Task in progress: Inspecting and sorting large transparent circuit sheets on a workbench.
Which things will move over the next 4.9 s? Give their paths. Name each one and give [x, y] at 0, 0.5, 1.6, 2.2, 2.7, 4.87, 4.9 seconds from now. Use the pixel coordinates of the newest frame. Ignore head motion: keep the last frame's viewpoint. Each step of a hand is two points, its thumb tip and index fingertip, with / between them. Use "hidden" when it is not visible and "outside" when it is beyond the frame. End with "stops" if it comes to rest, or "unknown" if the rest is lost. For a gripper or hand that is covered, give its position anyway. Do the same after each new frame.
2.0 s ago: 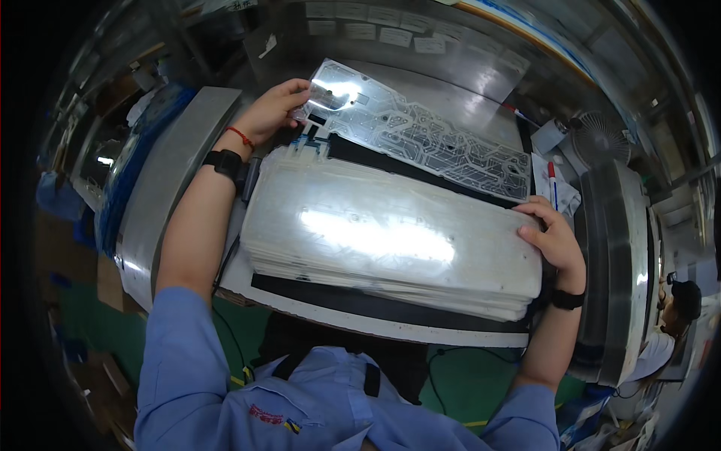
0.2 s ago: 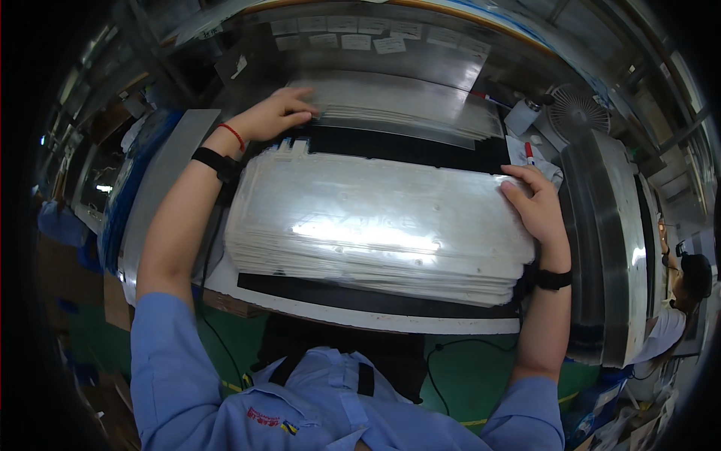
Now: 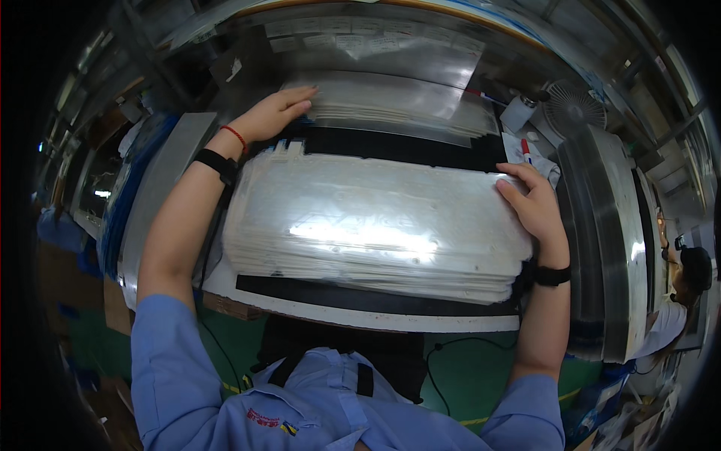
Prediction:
transparent circuit sheet: [381, 211] [380, 207] [388, 147] [398, 120] [393, 149] [371, 98] [371, 98]
transparent circuit sheet: hidden hidden [360, 212] [360, 212] [360, 212] [384, 166] [386, 160]
left hand: [308, 104]/[315, 91] [279, 91]/[286, 80] [279, 108]/[287, 112] [266, 94]/[275, 102] [277, 104]/[288, 100] [275, 103]/[288, 113] [277, 106]/[288, 117]
right hand: [501, 186]/[501, 170] [503, 185]/[503, 174] [537, 160]/[531, 155] [549, 160]/[537, 164] [530, 166]/[538, 145] [520, 172]/[518, 164] [521, 171]/[520, 163]

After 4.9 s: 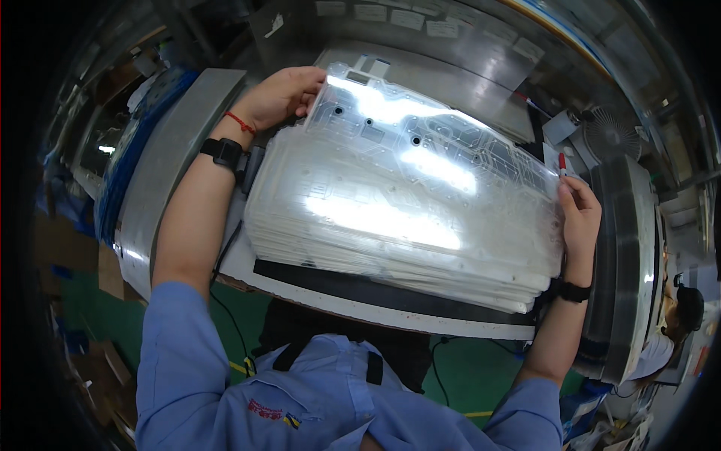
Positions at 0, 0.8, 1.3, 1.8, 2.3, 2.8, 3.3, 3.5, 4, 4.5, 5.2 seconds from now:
transparent circuit sheet: [437, 152] [457, 100] [449, 125] [444, 89] [430, 80] [430, 80] hidden hidden hidden hidden hidden
transparent circuit sheet: hidden [405, 199] [405, 199] [405, 199] [407, 199] [435, 161] [443, 116] [452, 102] [447, 126] [444, 106] [428, 79]
left hand: [322, 73]/[331, 87] [302, 54]/[315, 61] [320, 75]/[323, 75] [308, 65]/[317, 62] [308, 61]/[320, 63] [326, 86]/[332, 96] [314, 64]/[323, 68] [306, 59]/[317, 65] [317, 67]/[328, 63] [312, 69]/[321, 67] [309, 64]/[320, 65]
right hand: [561, 187]/[560, 179] [586, 184]/[576, 182] [579, 181]/[584, 165] [571, 180]/[569, 167] [550, 196]/[549, 190] [571, 183]/[569, 177] [576, 181]/[568, 180] [585, 182]/[574, 180] [579, 181]/[581, 167] [578, 181]/[576, 168] [564, 188]/[560, 186]

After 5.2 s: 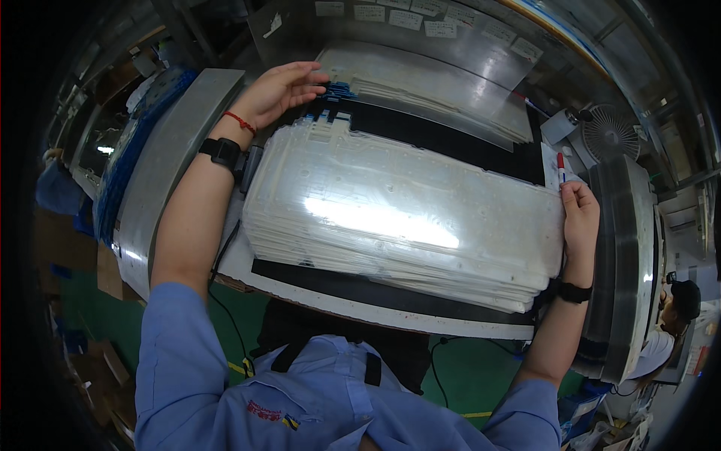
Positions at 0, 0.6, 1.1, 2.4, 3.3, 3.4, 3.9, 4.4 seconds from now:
transparent circuit sheet: [406, 198] [408, 197] [438, 160] [451, 122] [425, 81] [425, 81] [425, 81] hidden
transparent circuit sheet: hidden hidden hidden [404, 199] [404, 199] [404, 199] [427, 172] [433, 126]
left hand: [307, 64]/[318, 66] [313, 66]/[326, 71] [327, 82]/[334, 89] [313, 62]/[320, 69] [302, 60]/[314, 61] [305, 62]/[316, 63] [308, 61]/[327, 73] [312, 66]/[320, 71]
right hand: [563, 187]/[558, 185] [564, 187]/[561, 177] [580, 181]/[576, 174] [580, 181]/[583, 167] [548, 195]/[543, 185] [550, 195]/[545, 187] [576, 181]/[570, 180] [579, 181]/[570, 177]

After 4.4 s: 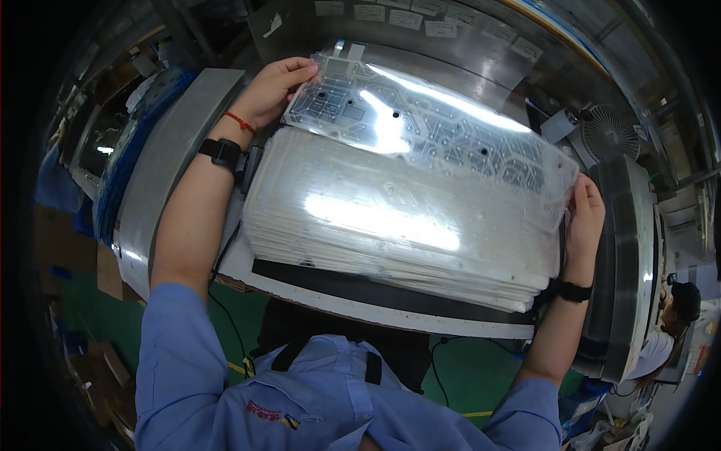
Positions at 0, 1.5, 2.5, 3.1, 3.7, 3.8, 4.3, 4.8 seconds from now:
transparent circuit sheet: [434, 126] [443, 91] [429, 77] [429, 77] [429, 77] [429, 77] hidden hidden
transparent circuit sheet: [403, 204] [403, 204] [404, 200] [412, 195] [434, 162] [439, 146] [441, 112] [454, 102]
left hand: [313, 65]/[321, 71] [306, 64]/[314, 63] [309, 64]/[320, 67] [310, 64]/[321, 68] [312, 59]/[331, 72] [314, 61]/[332, 76] [311, 64]/[320, 68] [300, 53]/[313, 57]
right hand: [580, 181]/[571, 178] [578, 182]/[578, 167] [557, 187]/[554, 187] [566, 186]/[565, 179] [580, 182]/[575, 179] [581, 182]/[576, 178] [575, 181]/[566, 180] [593, 181]/[581, 178]

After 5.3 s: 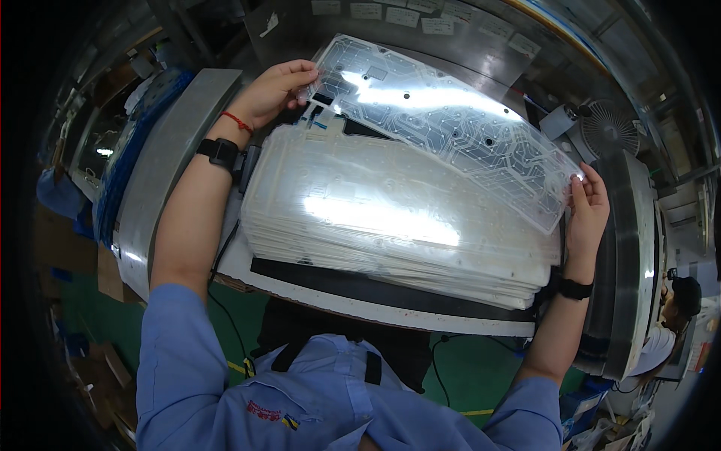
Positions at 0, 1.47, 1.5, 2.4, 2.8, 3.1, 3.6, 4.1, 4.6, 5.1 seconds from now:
transparent circuit sheet: [403, 198] [434, 132] [434, 126] [439, 107] [457, 97] [444, 124] [444, 124] [422, 78] stops
transparent circuit sheet: hidden [402, 201] [402, 201] [402, 201] [402, 201] [402, 201] [402, 201] [402, 201] [409, 198] [434, 156]
left hand: [315, 73]/[322, 72] [313, 67]/[320, 72] [311, 65]/[318, 70] [302, 54]/[311, 60] [289, 45]/[302, 49] [306, 59]/[315, 64] [314, 70]/[323, 73] [298, 57]/[308, 56] [305, 62]/[317, 64] [321, 82]/[327, 93]
right hand: [576, 178]/[579, 163] [582, 176]/[575, 171] [580, 176]/[572, 172] [576, 177]/[567, 177] [586, 176]/[574, 174] [581, 178]/[577, 168] [579, 179]/[579, 164] [558, 183]/[556, 171] [563, 181]/[559, 179] [582, 178]/[578, 173]

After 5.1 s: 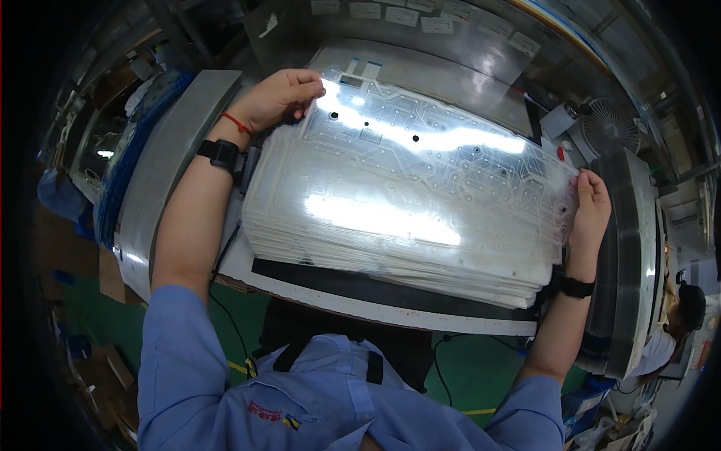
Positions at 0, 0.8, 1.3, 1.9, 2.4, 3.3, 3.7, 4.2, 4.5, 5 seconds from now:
transparent circuit sheet: [435, 156] [435, 120] [446, 120] [447, 121] [425, 77] [425, 77] hidden hidden hidden hidden
transparent circuit sheet: hidden [404, 200] [404, 200] [404, 200] [404, 200] [434, 158] [436, 130] [452, 95] [448, 119] [443, 109]
left hand: [321, 81]/[328, 93] [306, 60]/[315, 68] [305, 53]/[317, 57] [314, 71]/[323, 72] [301, 58]/[310, 59] [316, 67]/[331, 77] [312, 66]/[319, 70] [292, 51]/[306, 57] [301, 53]/[312, 59] [305, 63]/[313, 65]
right hand: [584, 177]/[579, 171] [579, 176]/[570, 175] [587, 177]/[582, 171] [582, 177]/[584, 160] [552, 188]/[548, 175] [584, 176]/[577, 173] [583, 173]/[574, 170] [584, 176]/[576, 173] [594, 175]/[586, 169] [589, 175]/[583, 163]

